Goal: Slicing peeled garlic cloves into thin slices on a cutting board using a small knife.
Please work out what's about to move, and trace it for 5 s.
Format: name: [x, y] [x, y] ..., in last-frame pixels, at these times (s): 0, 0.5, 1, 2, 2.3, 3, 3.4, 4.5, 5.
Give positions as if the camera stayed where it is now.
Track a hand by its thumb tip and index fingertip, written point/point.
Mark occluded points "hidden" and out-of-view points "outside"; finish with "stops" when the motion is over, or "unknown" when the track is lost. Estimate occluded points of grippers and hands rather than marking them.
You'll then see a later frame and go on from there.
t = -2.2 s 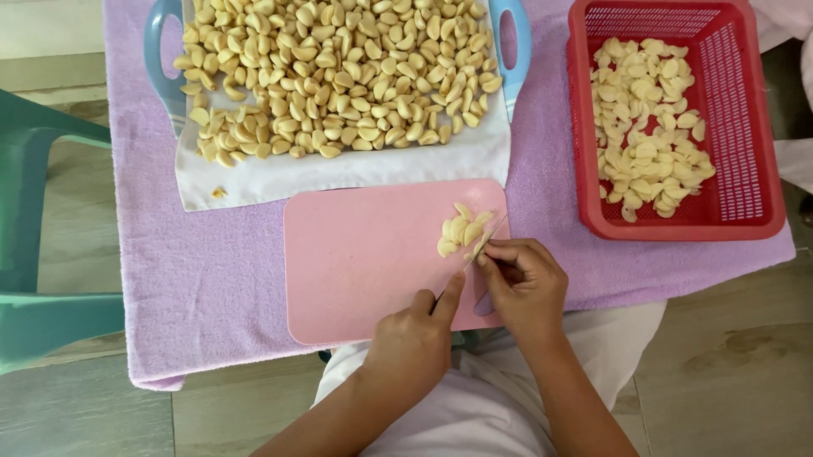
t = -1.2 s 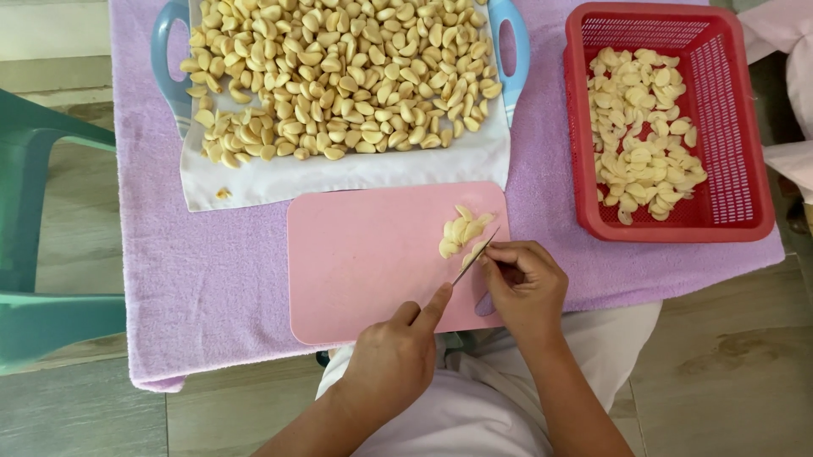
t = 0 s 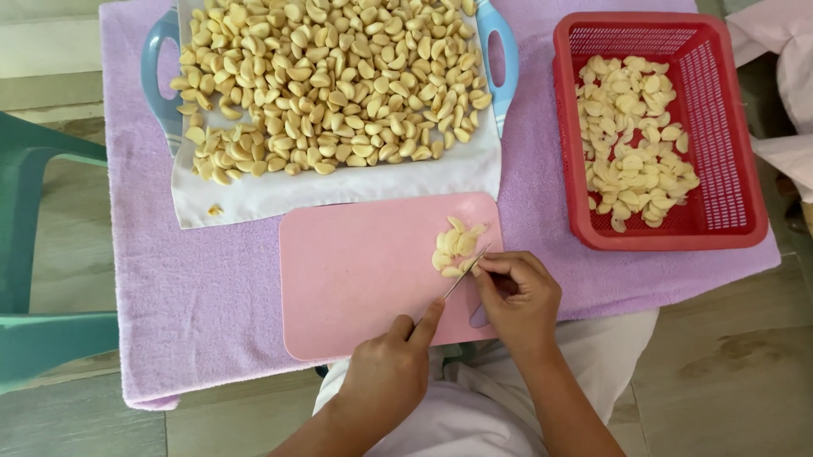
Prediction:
peeled garlic clove: hidden hidden hidden hidden hidden hidden hidden [488, 245] [478, 264]
left hand: [411, 348]/[436, 303] [418, 345]/[439, 298] [420, 344]/[442, 297] [425, 339]/[446, 292] [414, 343]/[436, 301] [412, 331]/[441, 288] [412, 325]/[436, 286] [416, 326]/[433, 285] [419, 340]/[437, 294]
right hand: [478, 268]/[480, 263] [478, 270]/[479, 264] [480, 269]/[480, 265] [480, 268]/[481, 265] [480, 269]/[481, 261] [326, 179]/[320, 161] [356, 81]/[341, 70] [491, 250]/[495, 235] [480, 272]/[483, 257]

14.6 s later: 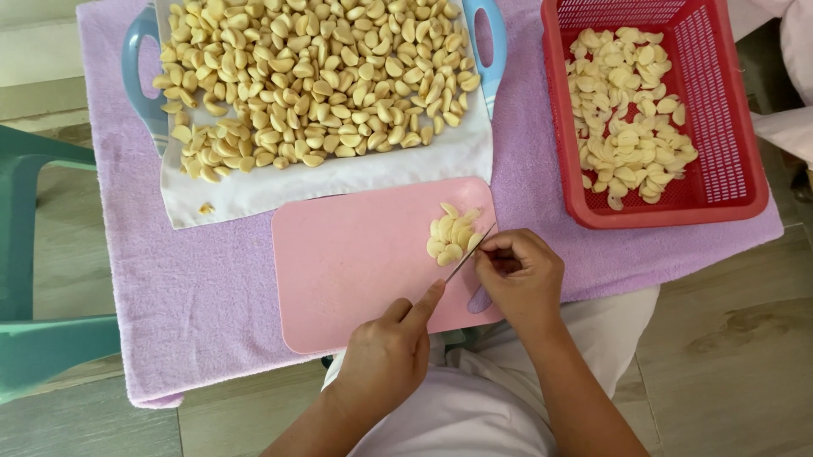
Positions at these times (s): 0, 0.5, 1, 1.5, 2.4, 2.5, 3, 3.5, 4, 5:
small knife: [461, 261] [460, 263] [460, 262] hidden hidden hidden [447, 273] [445, 277] [446, 274] [451, 267]
peeled garlic clove: hidden hidden hidden hidden [255, 131] [274, 142] [422, 198] [279, 100] hidden hidden
peeled garlic clove: hidden hidden hidden hidden hidden hidden hidden hidden [298, 138] [362, 129]
right hand: [483, 255]/[481, 251] [479, 255]/[482, 250] [473, 259]/[474, 251] [310, 179]/[298, 170] [255, 141]/[243, 119] [276, 143]/[265, 125] [436, 202]/[428, 188] [274, 113]/[262, 91] [308, 136]/[295, 126] [372, 129]/[358, 115]

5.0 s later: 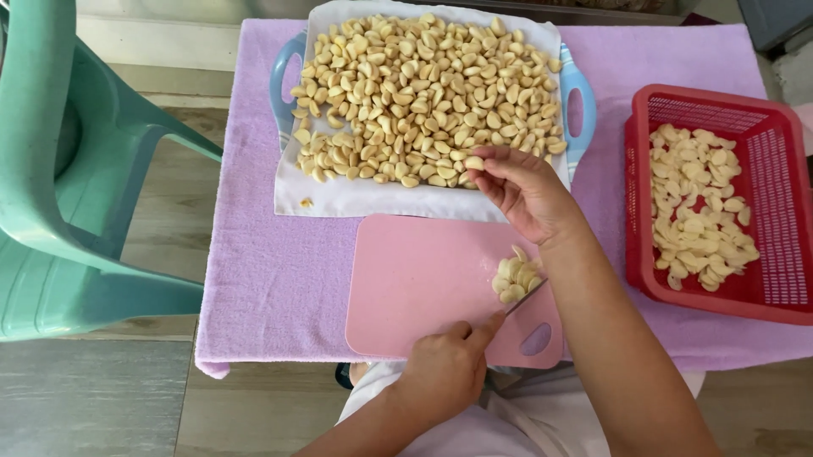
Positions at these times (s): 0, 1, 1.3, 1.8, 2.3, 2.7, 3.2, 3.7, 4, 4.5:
peeled garlic clove: [474, 163] [547, 296] [545, 291] [543, 287] [543, 287] [547, 284] [545, 290] stops
right hand: [485, 165]/[475, 151] [545, 298]/[545, 291] stops

